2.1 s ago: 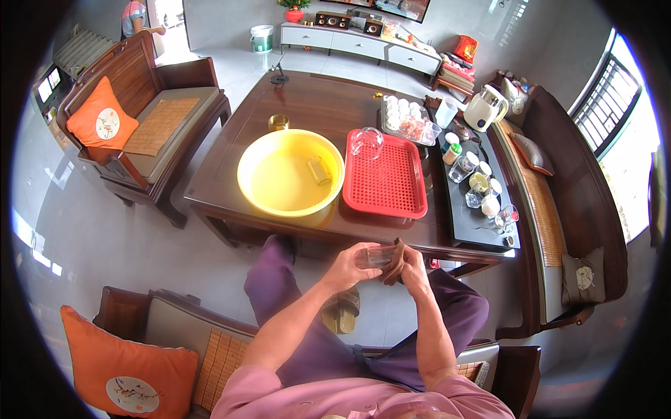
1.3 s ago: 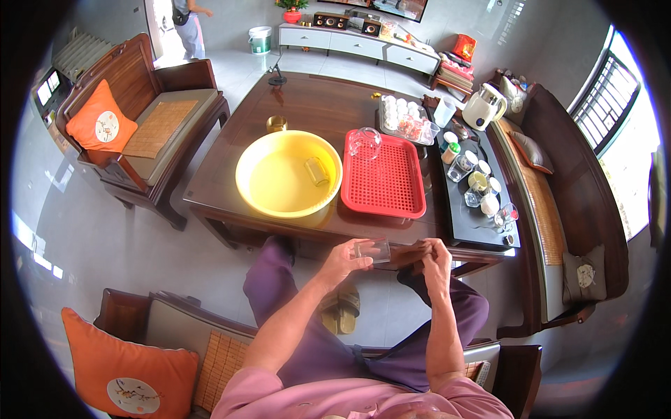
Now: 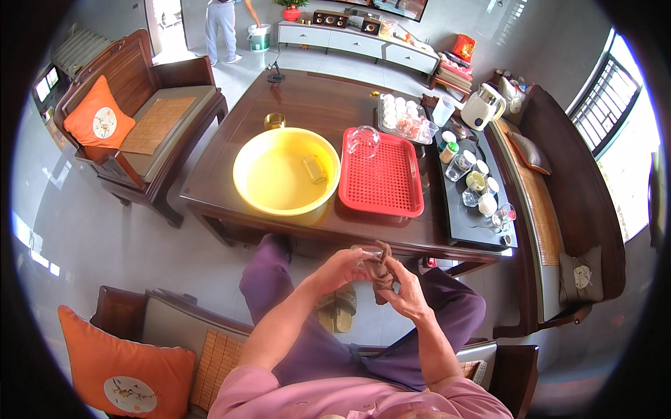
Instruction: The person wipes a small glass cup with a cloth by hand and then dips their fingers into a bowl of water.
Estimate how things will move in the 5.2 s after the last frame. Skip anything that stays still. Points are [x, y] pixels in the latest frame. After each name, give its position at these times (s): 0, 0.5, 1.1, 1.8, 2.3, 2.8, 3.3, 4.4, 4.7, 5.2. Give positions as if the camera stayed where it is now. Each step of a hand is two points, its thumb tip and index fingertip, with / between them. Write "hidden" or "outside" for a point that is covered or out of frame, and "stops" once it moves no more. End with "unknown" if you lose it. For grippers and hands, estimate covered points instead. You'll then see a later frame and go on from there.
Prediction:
brown wiping cloth: [382, 268] [373, 279] [381, 278] [371, 286] [384, 278] [388, 275] stops
left hand: [361, 249]/[381, 253] [363, 254]/[376, 264] [366, 256]/[380, 260] [362, 256]/[379, 265] [375, 275]/[380, 260] [368, 255]/[377, 266] [378, 275]/[383, 256] [374, 259]/[381, 263] [378, 267]/[382, 256] [378, 278]/[383, 251]
right hand: [379, 288]/[382, 258] [366, 289]/[371, 280] [385, 282]/[378, 268] [367, 288]/[372, 282] [387, 267]/[379, 269] [390, 268]/[383, 267] [397, 264]/[387, 265] stops

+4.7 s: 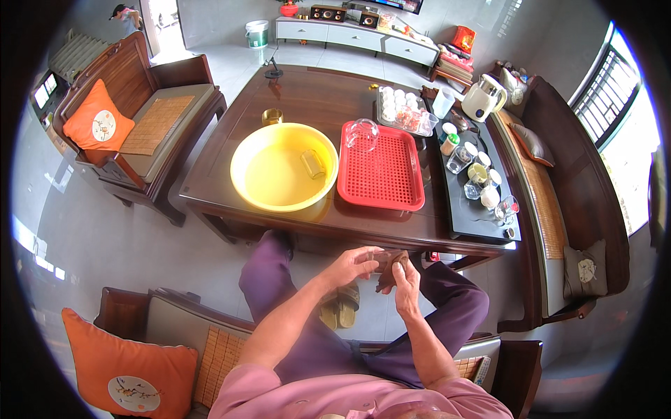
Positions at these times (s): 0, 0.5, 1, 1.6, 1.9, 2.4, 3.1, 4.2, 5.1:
left hand: [378, 263]/[384, 251] [379, 273]/[384, 246] [378, 263]/[382, 251] [376, 254]/[382, 256] [383, 273]/[385, 248] [382, 264]/[384, 249] [386, 276]/[387, 255] [384, 285]/[388, 259] [368, 255]/[376, 252]
right hand: [397, 261]/[386, 261] [398, 261]/[388, 261] [394, 261]/[383, 260] [396, 262]/[385, 258] [401, 261]/[390, 261] [397, 264]/[386, 260] [402, 269]/[387, 268] [407, 266]/[396, 271] [407, 269]/[397, 267]

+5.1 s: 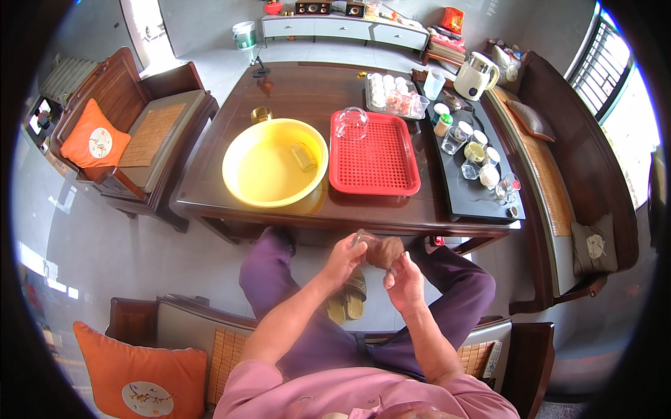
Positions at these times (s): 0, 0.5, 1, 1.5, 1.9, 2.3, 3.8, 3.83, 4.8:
small clear glass cup: [368, 245] [371, 251] [364, 245] [369, 256] [372, 252] [371, 252] [381, 266] [381, 266] [379, 258]
brown wiping cloth: [387, 252] [389, 257] [389, 256] [368, 274] [390, 265] [384, 266] [398, 265] [398, 265] [389, 263]
left hand: [364, 244]/[373, 240] [376, 259]/[374, 242] [359, 239]/[372, 243] [370, 252]/[377, 254] [377, 261]/[378, 244] [372, 254]/[376, 244] [388, 280]/[389, 253] [388, 281]/[390, 254] [377, 271]/[384, 244]
right hand: [406, 256]/[395, 255] [389, 260]/[384, 259] [395, 271]/[390, 260] [370, 285]/[369, 275] [390, 260]/[380, 260] [401, 261]/[375, 258] [402, 257]/[390, 261] [402, 258]/[390, 262] [382, 266]/[389, 248]

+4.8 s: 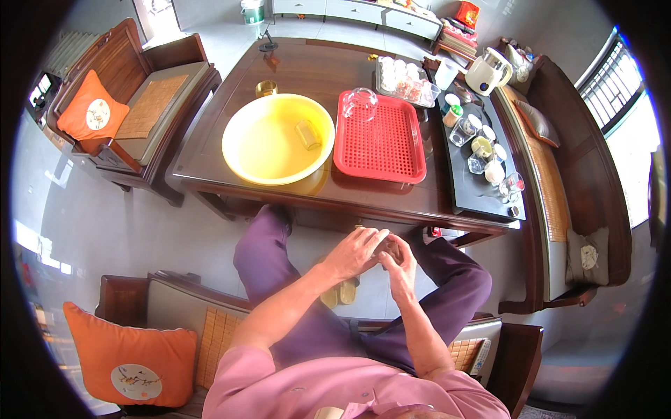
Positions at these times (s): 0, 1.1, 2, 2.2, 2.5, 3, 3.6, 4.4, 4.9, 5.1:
small clear glass cup: [380, 245] [393, 250] [374, 254] [375, 253] [379, 247] [382, 245] [371, 245] [386, 260] [381, 251] [375, 241]
brown wiping cloth: [389, 251] [399, 255] [378, 242] [380, 244] [390, 252] [398, 249] [387, 246] [394, 265] [389, 263] [387, 263]
left hand: [376, 258]/[387, 231] [387, 263]/[390, 254] [383, 266]/[385, 260] [384, 266]/[385, 263] [383, 256]/[384, 253] [382, 250]/[385, 248] [378, 248]/[379, 244] [386, 269]/[388, 264] [380, 264]/[382, 257] [379, 252]/[378, 246]
right hand: [382, 254]/[390, 236] [410, 246]/[399, 236] [388, 239]/[384, 233] [391, 239]/[383, 235] [396, 242]/[390, 233] [402, 254]/[401, 234] [384, 260]/[387, 248] [401, 245]/[387, 247] [398, 250]/[387, 245] [396, 253]/[388, 250]

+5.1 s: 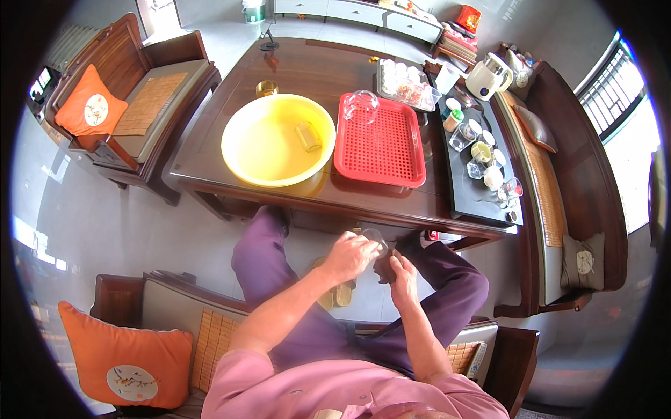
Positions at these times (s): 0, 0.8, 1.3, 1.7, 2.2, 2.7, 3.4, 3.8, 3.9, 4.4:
small clear glass cup: [373, 244] [370, 251] [371, 250] [367, 246] [373, 247] [372, 240] [379, 265] [380, 258] stops
brown wiping cloth: [385, 266] [379, 253] [373, 253] [375, 251] [386, 251] [384, 260] [382, 252] [388, 261] stops
left hand: [377, 255]/[377, 249] [378, 251]/[382, 252] [379, 250]/[382, 253] [370, 239]/[375, 244] [368, 238]/[372, 239] [377, 249]/[376, 243] [383, 273]/[383, 269] [382, 272]/[382, 265] stops
right hand: [394, 256]/[386, 253] [370, 261]/[381, 236] [369, 258]/[381, 236] [374, 262]/[380, 232] [393, 250]/[391, 232] [391, 252]/[383, 248] [390, 242]/[375, 242] [396, 247]/[381, 239] [396, 247]/[381, 238] [401, 247]/[381, 244]

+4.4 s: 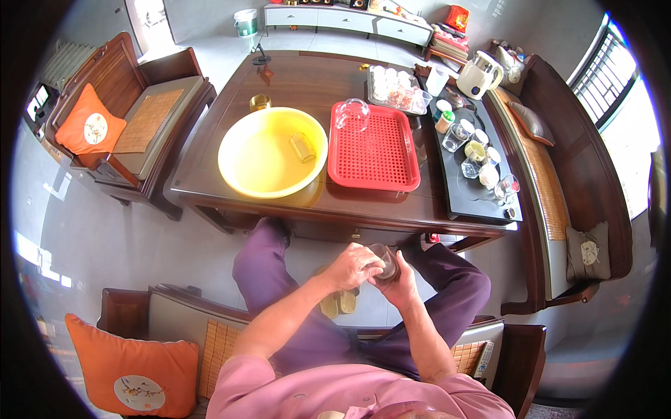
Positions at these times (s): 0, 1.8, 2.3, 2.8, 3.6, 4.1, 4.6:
brown wiping cloth: [389, 270] [389, 268] [387, 254] [384, 254] [390, 266] [395, 264] [390, 261]
left hand: [381, 273]/[379, 269] [384, 274]/[383, 246] [383, 270]/[382, 245] [381, 268]/[382, 248] [384, 278]/[380, 256] stops
right hand: [399, 252]/[380, 249] [403, 253]/[384, 246] [390, 260]/[390, 239] [389, 262]/[388, 243] [391, 261]/[392, 255] [403, 255]/[399, 252] [392, 261]/[390, 251]

